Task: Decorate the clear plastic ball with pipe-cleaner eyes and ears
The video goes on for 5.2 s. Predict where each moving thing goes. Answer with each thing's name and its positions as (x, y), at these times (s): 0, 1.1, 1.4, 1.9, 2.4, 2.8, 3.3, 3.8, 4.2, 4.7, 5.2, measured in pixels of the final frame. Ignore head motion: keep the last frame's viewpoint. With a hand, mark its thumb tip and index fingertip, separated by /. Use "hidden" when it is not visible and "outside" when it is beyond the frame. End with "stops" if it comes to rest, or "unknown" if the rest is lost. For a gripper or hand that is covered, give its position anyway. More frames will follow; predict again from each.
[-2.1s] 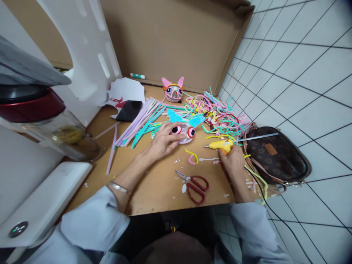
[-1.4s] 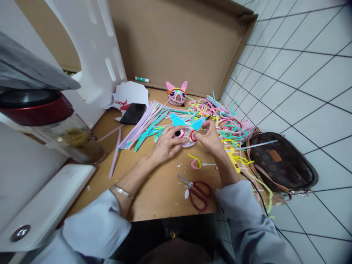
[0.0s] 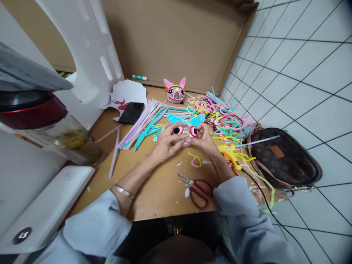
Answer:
left hand: (184, 140)/(189, 136) (183, 140)/(188, 133) (183, 140)/(187, 132) (183, 140)/(187, 131) (182, 139)/(186, 131) (183, 139)/(186, 131) (182, 140)/(187, 132) (183, 139)/(183, 128) (182, 139)/(184, 133) stops

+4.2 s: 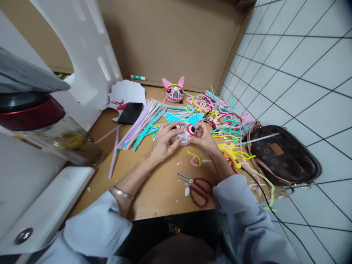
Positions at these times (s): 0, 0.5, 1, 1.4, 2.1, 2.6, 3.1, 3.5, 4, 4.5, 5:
right hand: (186, 139)/(196, 130) (186, 139)/(196, 130) (186, 139)/(195, 130) (187, 139)/(195, 130) (187, 139)/(195, 130) (186, 138)/(195, 130) (186, 137)/(194, 128) (187, 137)/(194, 129) (186, 136)/(185, 129) stops

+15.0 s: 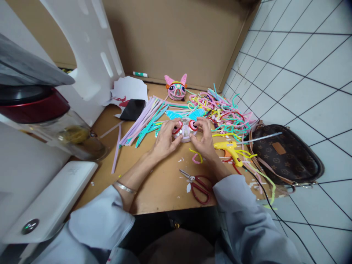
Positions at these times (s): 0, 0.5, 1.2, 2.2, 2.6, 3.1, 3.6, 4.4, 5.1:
right hand: (190, 135)/(192, 126) (190, 134)/(187, 128) stops

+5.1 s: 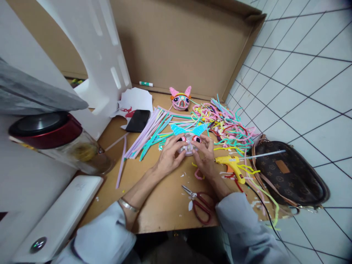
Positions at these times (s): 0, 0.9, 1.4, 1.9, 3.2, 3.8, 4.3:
right hand: (194, 149)/(189, 142) (194, 150)/(195, 149) (193, 149)/(195, 152) (196, 148)/(194, 150) stops

